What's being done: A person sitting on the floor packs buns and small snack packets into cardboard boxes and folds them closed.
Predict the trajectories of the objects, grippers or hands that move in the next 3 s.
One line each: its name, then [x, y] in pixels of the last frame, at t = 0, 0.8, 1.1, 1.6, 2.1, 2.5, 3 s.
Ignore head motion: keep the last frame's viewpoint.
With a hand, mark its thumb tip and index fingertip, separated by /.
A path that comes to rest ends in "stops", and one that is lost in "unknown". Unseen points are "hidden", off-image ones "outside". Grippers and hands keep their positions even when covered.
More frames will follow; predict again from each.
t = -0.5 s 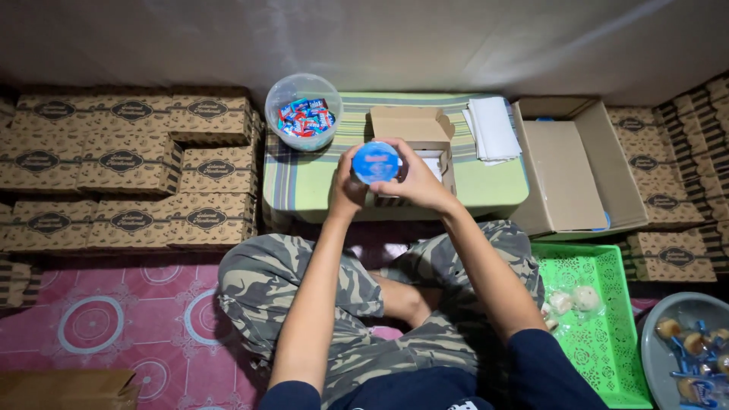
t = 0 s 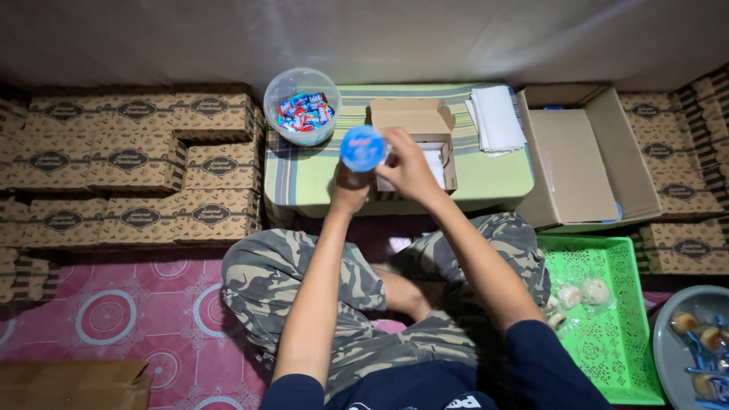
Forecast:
clear water cup with blue lid: [362, 154] [389, 168] stops
right hand: [375, 164]/[372, 134] [386, 166]/[405, 149] [385, 172]/[401, 156] [389, 166]/[401, 154] [402, 169]/[406, 152] [551, 132]/[551, 130] [547, 177]/[547, 173]

